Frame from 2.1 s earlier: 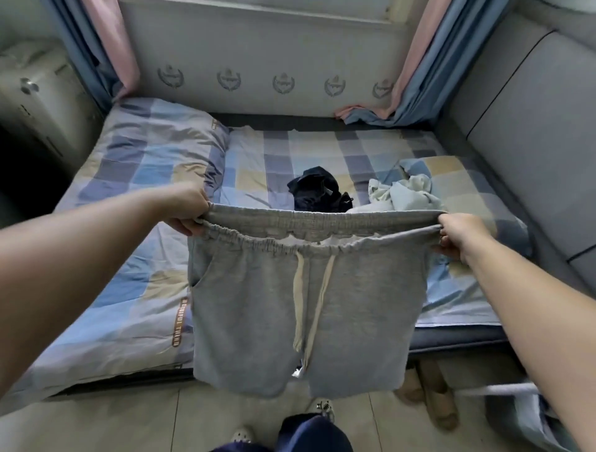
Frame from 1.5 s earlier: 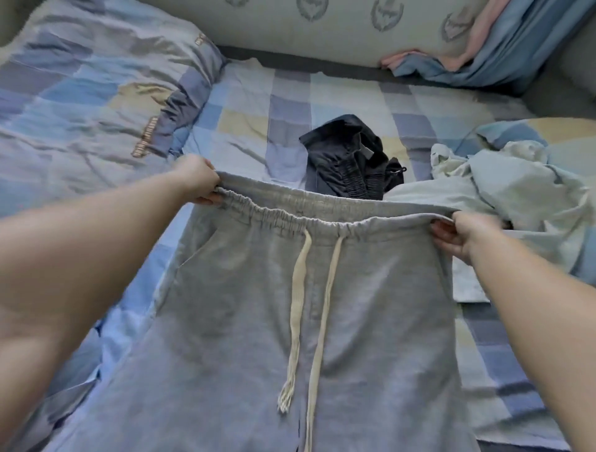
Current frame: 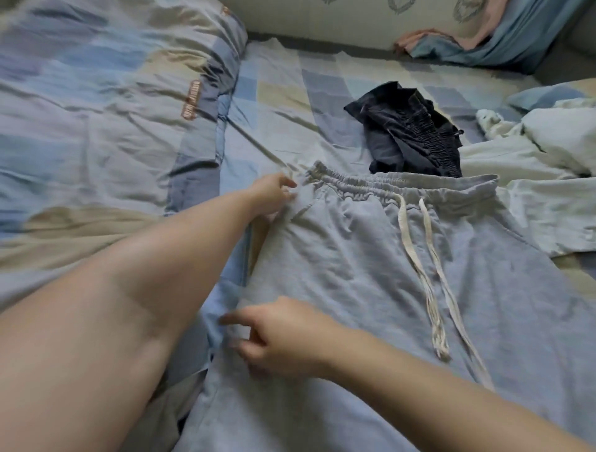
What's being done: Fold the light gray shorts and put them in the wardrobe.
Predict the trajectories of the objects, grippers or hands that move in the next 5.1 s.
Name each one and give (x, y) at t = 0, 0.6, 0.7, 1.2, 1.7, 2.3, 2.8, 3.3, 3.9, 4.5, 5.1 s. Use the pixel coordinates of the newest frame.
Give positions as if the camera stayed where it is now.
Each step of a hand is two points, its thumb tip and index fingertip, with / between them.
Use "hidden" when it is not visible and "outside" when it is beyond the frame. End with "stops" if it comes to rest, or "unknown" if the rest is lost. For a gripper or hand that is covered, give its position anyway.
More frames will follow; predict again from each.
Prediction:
light gray drawstring shorts: (400, 326) (417, 306) (428, 302) (512, 337) (540, 366) (522, 363) (511, 360) (535, 367) outside outside outside
left hand: (293, 193)/(293, 185) (298, 188)/(311, 184) (305, 174)/(320, 169) (503, 152)/(499, 123) (562, 243)/(547, 225) (549, 304)/(540, 272) (553, 360)/(547, 326) (530, 409)/(528, 369) outside outside outside
right hand: (229, 331)/(214, 310) (269, 372)/(303, 373) (323, 380)/(345, 376) (548, 380)/(548, 372) outside outside outside outside outside outside outside

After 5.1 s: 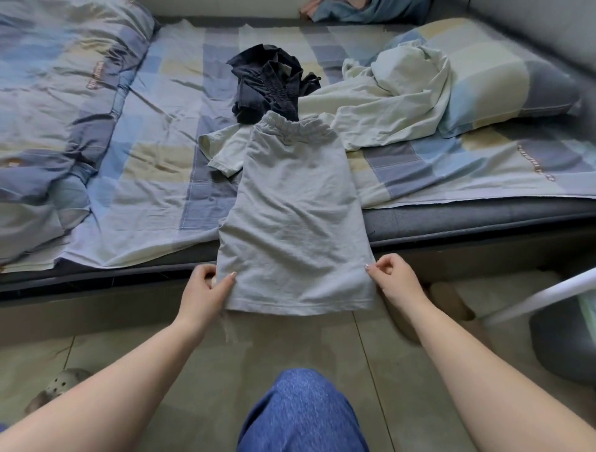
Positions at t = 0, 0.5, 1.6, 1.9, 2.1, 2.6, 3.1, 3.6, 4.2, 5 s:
light gray drawstring shorts: (294, 219) (310, 179) (291, 166) (290, 161) (290, 155) (296, 161) (290, 167) (292, 157) (288, 156) (305, 179)
left hand: (233, 272)/(225, 272) (221, 207)/(227, 194) (252, 133)/(250, 115) (251, 129)/(254, 125) (246, 116)/(247, 112) (301, 150)/(294, 139) (291, 143)/(281, 131) (274, 134)/(257, 116) (254, 154)/(232, 140) (275, 204)/(263, 158)
right hand: (365, 265)/(372, 268) (400, 218)/(395, 209) (347, 140)/(349, 142) (350, 125)/(348, 122) (349, 112)/(349, 111) (332, 126)/(338, 118) (293, 151)/(299, 142) (310, 148)/(316, 127) (312, 163)/(321, 140) (334, 190)/(335, 166)

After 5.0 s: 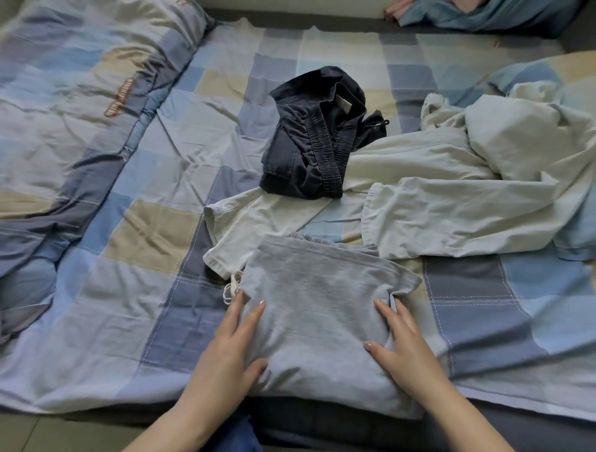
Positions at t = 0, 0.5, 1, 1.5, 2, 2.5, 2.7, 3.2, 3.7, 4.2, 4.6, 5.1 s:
light gray drawstring shorts: (321, 322) (317, 334) (321, 336) hidden hidden hidden hidden hidden hidden hidden hidden hidden
left hand: (267, 359)/(261, 299) (303, 345)/(292, 283) (283, 328)/(301, 302) unknown
right hand: (362, 339)/(373, 294) (346, 351)/(365, 311) (358, 350)/(356, 325) unknown

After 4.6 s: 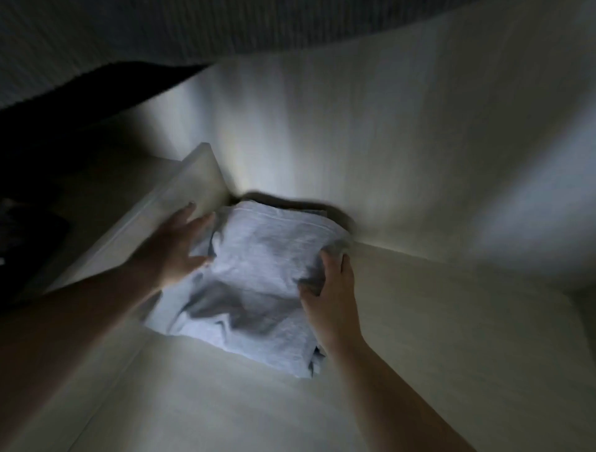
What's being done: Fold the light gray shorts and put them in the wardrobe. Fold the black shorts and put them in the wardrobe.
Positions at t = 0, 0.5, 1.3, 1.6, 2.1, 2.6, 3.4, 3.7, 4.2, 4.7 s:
light gray drawstring shorts: (256, 280) (261, 284) (270, 289) (270, 289) (270, 289) hidden hidden hidden hidden hidden
left hand: (207, 262)/(205, 213) (271, 268)/(264, 232) (244, 334)/(248, 308) outside unknown
right hand: (300, 276)/(322, 242) (275, 281)/(276, 243) (292, 295)/(298, 253) (221, 391)/(222, 339) unknown

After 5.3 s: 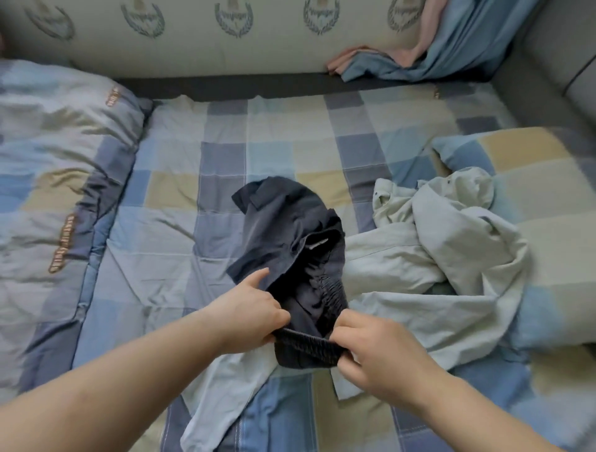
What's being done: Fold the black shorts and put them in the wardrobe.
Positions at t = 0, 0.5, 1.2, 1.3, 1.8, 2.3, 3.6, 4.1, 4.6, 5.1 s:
black shorts: (293, 270) (323, 303) outside outside hidden hidden outside (89, 321) (162, 424) (172, 451)
left hand: (275, 328)/(270, 322) (225, 343)/(213, 340) unknown
right hand: (344, 355)/(339, 356) (472, 352)/(466, 350) unknown

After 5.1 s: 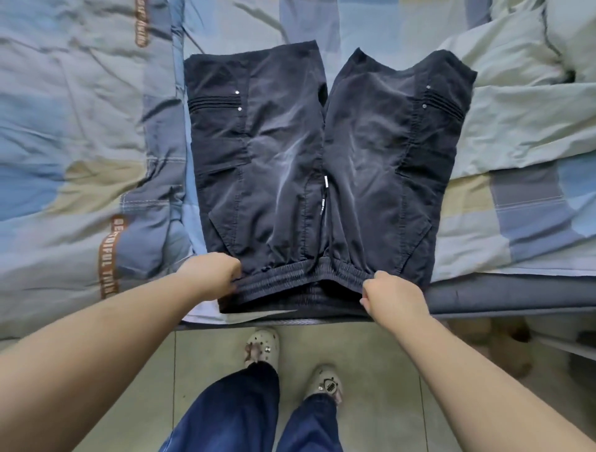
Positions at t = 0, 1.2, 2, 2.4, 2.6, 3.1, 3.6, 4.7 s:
black shorts: (324, 177) (316, 173) (401, 166) (413, 155) (401, 156) (389, 173) (391, 178) (391, 195)
left hand: (231, 279)/(231, 277) (208, 133)/(213, 124) (424, 96)/(421, 56) (463, 148)/(475, 108) (455, 163)/(454, 128) (337, 257)/(315, 256) (349, 273)/(335, 277) (332, 304)/(333, 264)
right hand: (361, 294)/(366, 291) (193, 240)/(210, 221) (424, 237)/(401, 215) (432, 263)/(419, 235) (422, 260)/(419, 243) (417, 276)/(418, 286) (415, 285)/(420, 293) (436, 310)/(422, 287)

